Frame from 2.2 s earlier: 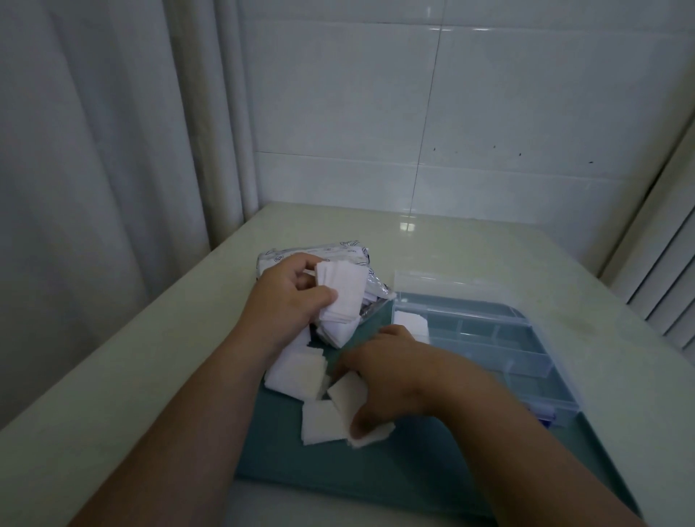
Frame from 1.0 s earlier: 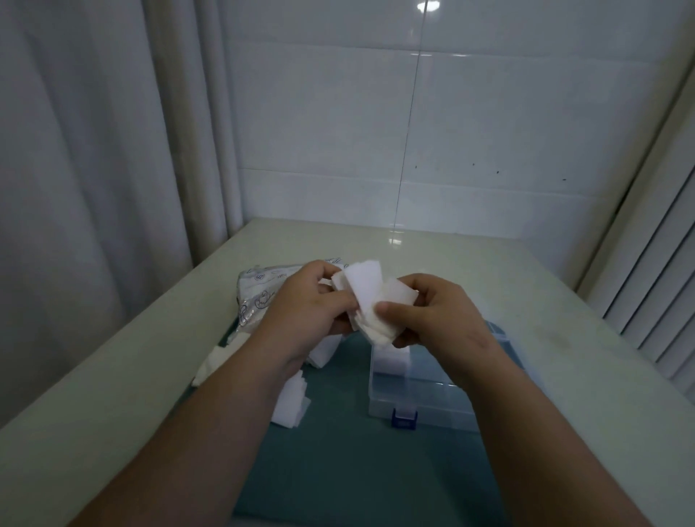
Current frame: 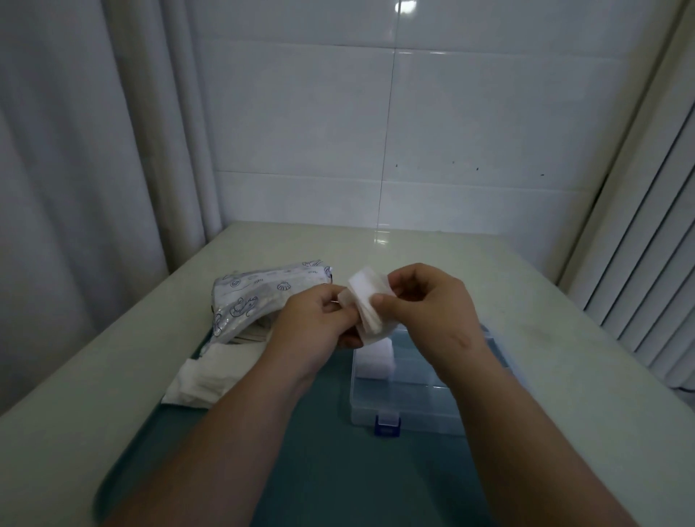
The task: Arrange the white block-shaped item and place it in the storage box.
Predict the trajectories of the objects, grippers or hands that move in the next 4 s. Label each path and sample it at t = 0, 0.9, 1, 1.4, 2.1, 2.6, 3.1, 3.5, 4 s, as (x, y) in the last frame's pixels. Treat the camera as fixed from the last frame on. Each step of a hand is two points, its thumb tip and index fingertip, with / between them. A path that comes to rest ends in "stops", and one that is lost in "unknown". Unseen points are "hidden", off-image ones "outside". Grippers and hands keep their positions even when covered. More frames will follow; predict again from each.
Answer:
stack of white cotton pads: (368, 304) (369, 337) (371, 334) (370, 330) (398, 310) (417, 349) (409, 354) stops
left hand: (360, 306)/(364, 299) (350, 296)/(364, 294) (346, 301)/(362, 296) (353, 283)/(355, 294) (391, 300)/(375, 294) (398, 335)/(408, 326) (396, 338)/(401, 330) (397, 344)/(392, 335) (393, 344)/(391, 338)
right hand: (373, 294)/(383, 282) (368, 333)/(372, 317) (363, 336)/(368, 318) (368, 331)/(371, 315) (409, 306)/(420, 306) (420, 341)/(415, 339) (410, 351)/(411, 346) (410, 356)/(405, 337) (413, 353)/(409, 338)

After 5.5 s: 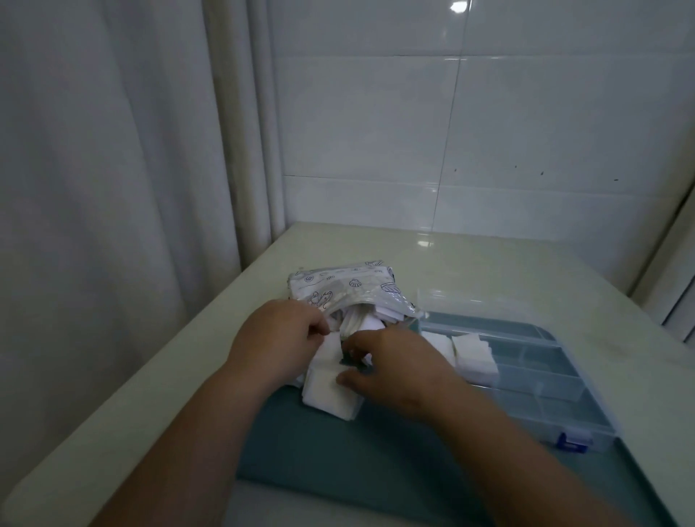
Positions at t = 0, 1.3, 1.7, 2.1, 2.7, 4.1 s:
stack of white cotton pads: (333, 389) (401, 335) (427, 301) (424, 310) (426, 336) (431, 346)
left hand: (320, 330)/(330, 325) (329, 320)/(337, 294) (405, 306)/(399, 275) (410, 320)/(416, 285) (411, 319)/(419, 280) (414, 305)/(421, 320)
right hand: (336, 370)/(338, 343) (404, 331)/(401, 320) (438, 304)/(437, 292) (429, 306)/(441, 293) (426, 325)/(437, 307) (421, 347)/(433, 322)

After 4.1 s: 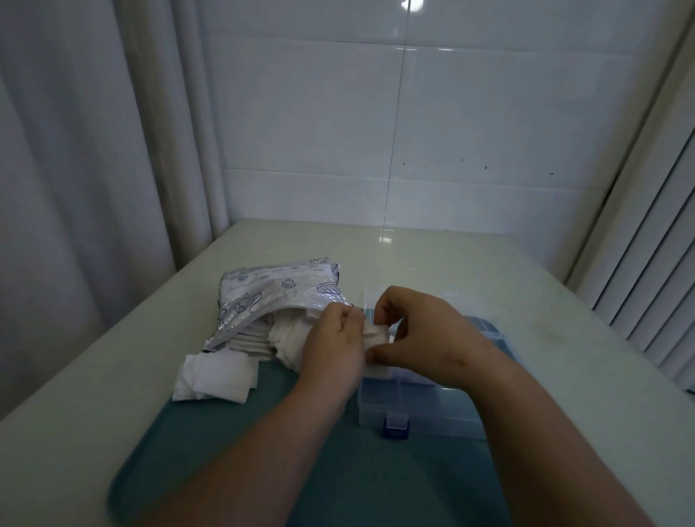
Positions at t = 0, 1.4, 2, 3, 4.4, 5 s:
stack of white cotton pads: (376, 348) (434, 302) (482, 338) (472, 355) (461, 372) (461, 372)
left hand: (355, 305)/(362, 321) (404, 297)/(388, 281) (442, 320)/(451, 319) (454, 352)/(438, 339) (400, 320)/(414, 315) (286, 305)/(288, 306)
right hand: (361, 351)/(373, 323) (427, 296)/(439, 297) (462, 332)/(461, 332) (463, 360)/(455, 342) (415, 326)/(419, 326) (358, 332)/(352, 319)

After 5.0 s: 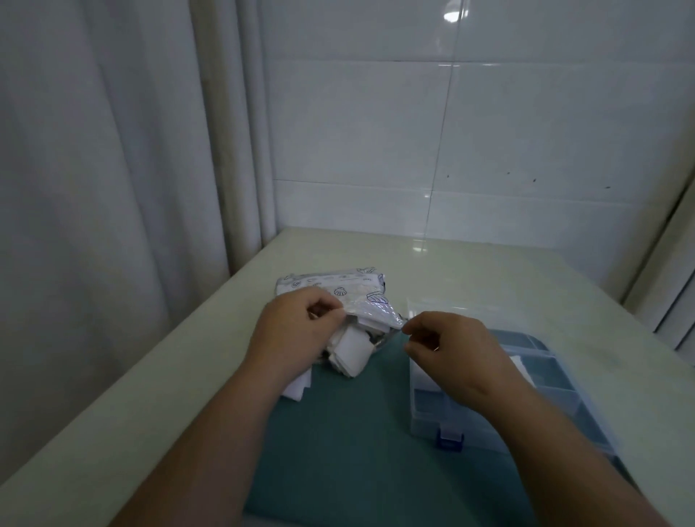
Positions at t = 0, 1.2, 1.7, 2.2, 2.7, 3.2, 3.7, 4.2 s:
stack of white cotton pads: (296, 384) (335, 343) (422, 335) (427, 342) stops
left hand: (340, 311)/(343, 312) (332, 337)/(320, 319) (420, 325)/(419, 313) (409, 289)/(422, 311) (410, 313)/(418, 328) (404, 314)/(412, 331) stops
right hand: (407, 340)/(400, 328) (411, 335)/(403, 320) (427, 338)/(427, 299) (427, 355)/(428, 328) (424, 361)/(430, 330) (422, 357)/(424, 321) (423, 352)/(422, 322) (420, 356)/(425, 315)

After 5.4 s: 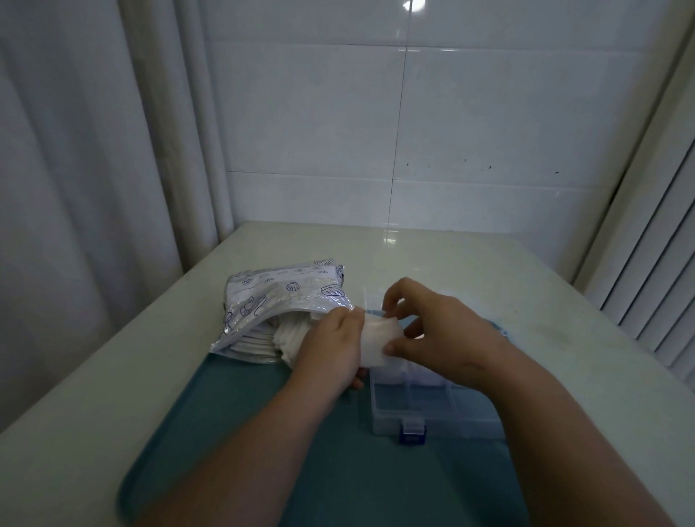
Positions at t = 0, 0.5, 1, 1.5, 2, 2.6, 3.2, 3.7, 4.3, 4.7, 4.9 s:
stack of white cotton pads: (379, 341) (379, 342) (382, 337) (384, 336) (379, 332) (390, 333) (451, 306) (506, 334) (505, 361) (505, 368) (504, 367)
left hand: (357, 306)/(368, 325) (355, 307)/(365, 329) (361, 306)/(365, 329) (366, 303)/(371, 322) (355, 344)/(366, 333) (376, 326)/(379, 324) (433, 298)/(423, 291) (491, 321)/(491, 316) (479, 340)/(485, 330) (492, 352)/(489, 337) (494, 354)/(487, 338)
right hand: (380, 347)/(379, 312) (380, 347)/(381, 323) (380, 353)/(385, 303) (379, 339)/(378, 308) (388, 336)/(382, 300) (392, 322)/(398, 301) (456, 297)/(458, 298) (506, 329)/(505, 326) (501, 342)/(498, 338) (503, 353)/(502, 347) (498, 360)/(502, 349)

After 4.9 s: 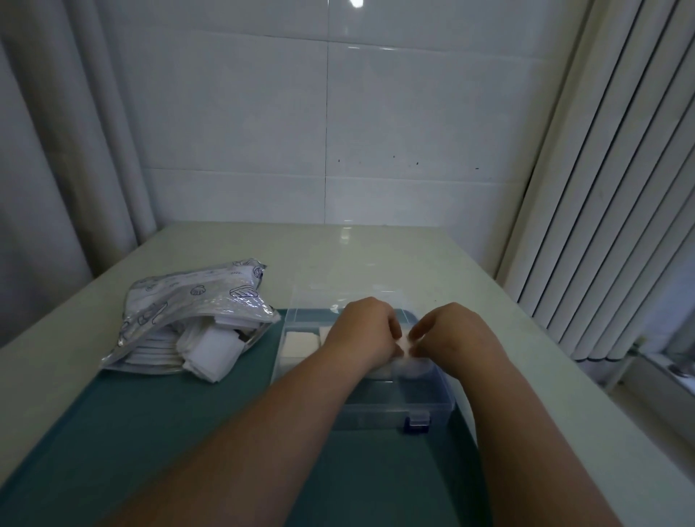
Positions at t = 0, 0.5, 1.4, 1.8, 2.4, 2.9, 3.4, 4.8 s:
stack of white cotton pads: (409, 355) (404, 357) (394, 355) (394, 355) (394, 355) (394, 355) (394, 355) hidden
silver foil bag: (192, 299) (192, 299) (192, 299) (192, 299) (196, 297) (200, 314) (183, 309) (206, 303)
left hand: (404, 343)/(400, 328) (389, 345)/(388, 330) (335, 314)/(353, 306) (261, 324)/(271, 323) (151, 314)/(138, 305) (140, 337)/(150, 294) (155, 315)/(157, 303) (190, 302)/(176, 312)
right hand: (409, 348)/(415, 338) (407, 345)/(408, 336) (372, 321)/(371, 314) (307, 308)/(303, 301) (250, 301)/(255, 295) (240, 317)/(246, 338) (230, 297)/(254, 293) (273, 338)/(244, 340)

